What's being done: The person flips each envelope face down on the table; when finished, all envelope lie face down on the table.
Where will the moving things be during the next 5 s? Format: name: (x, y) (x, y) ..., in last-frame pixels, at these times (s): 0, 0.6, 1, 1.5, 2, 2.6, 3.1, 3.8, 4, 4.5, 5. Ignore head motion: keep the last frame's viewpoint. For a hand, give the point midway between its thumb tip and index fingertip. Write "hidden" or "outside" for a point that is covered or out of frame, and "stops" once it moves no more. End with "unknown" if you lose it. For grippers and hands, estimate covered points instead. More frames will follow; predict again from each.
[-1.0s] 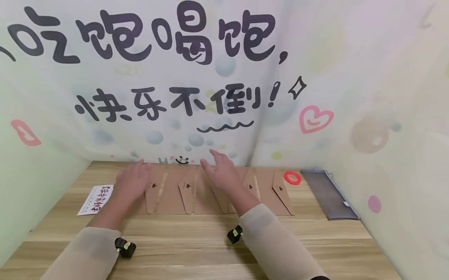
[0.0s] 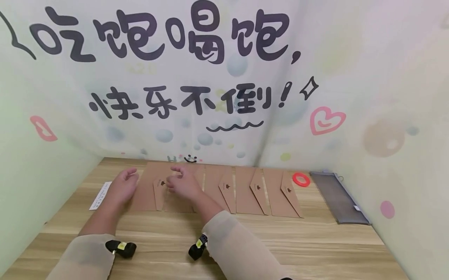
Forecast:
left hand: (136, 169) (140, 172) (145, 173) (155, 173) (158, 170) (147, 166) (137, 173) (141, 175) (148, 172) (176, 170) (178, 174)
right hand: (168, 172) (164, 178) (168, 176) (161, 177) (152, 176) (153, 182) (158, 180) (164, 178) (178, 173) (202, 172) (204, 178)

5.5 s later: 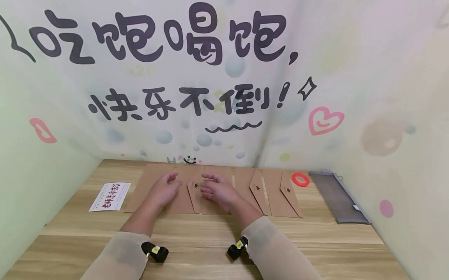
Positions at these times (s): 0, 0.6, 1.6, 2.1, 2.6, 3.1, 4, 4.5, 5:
right hand: (202, 179) (201, 178) (191, 180) (199, 178) (202, 176) unknown

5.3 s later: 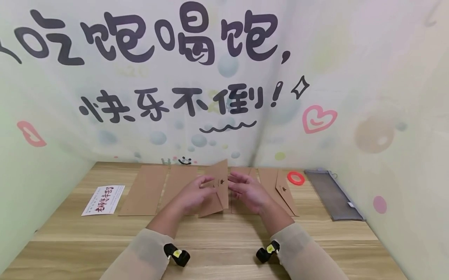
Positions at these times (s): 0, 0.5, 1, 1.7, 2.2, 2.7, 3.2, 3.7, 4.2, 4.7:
left hand: (215, 182) (224, 181) (223, 181) (211, 177) (202, 179) (202, 184) (207, 180) (234, 180) (240, 185) (240, 187)
right hand: (230, 178) (224, 179) (221, 178) (217, 188) (221, 187) (222, 185) (235, 175) (259, 178) (263, 181) (263, 181)

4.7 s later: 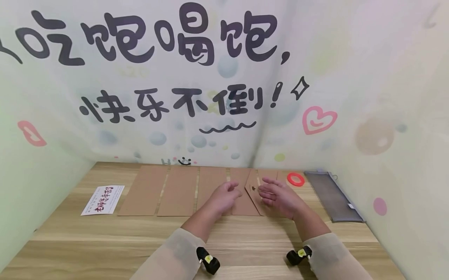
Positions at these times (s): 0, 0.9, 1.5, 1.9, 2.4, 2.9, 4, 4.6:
left hand: (240, 187) (253, 191) (256, 185) (254, 184) (249, 182) (238, 184) (244, 187) (263, 182)
right hand: (263, 182) (259, 181) (252, 178) (252, 178) (253, 182) (260, 182) (269, 175) (296, 182)

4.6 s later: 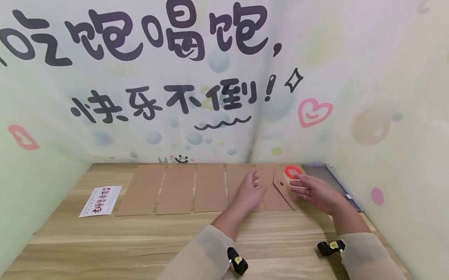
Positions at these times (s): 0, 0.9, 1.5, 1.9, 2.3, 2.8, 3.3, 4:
left hand: (260, 177) (269, 185) (275, 190) (281, 187) (284, 185) (282, 183) (271, 183) (264, 186)
right hand: (293, 176) (294, 179) (293, 179) (287, 177) (282, 176) (277, 178) (285, 178) (289, 177)

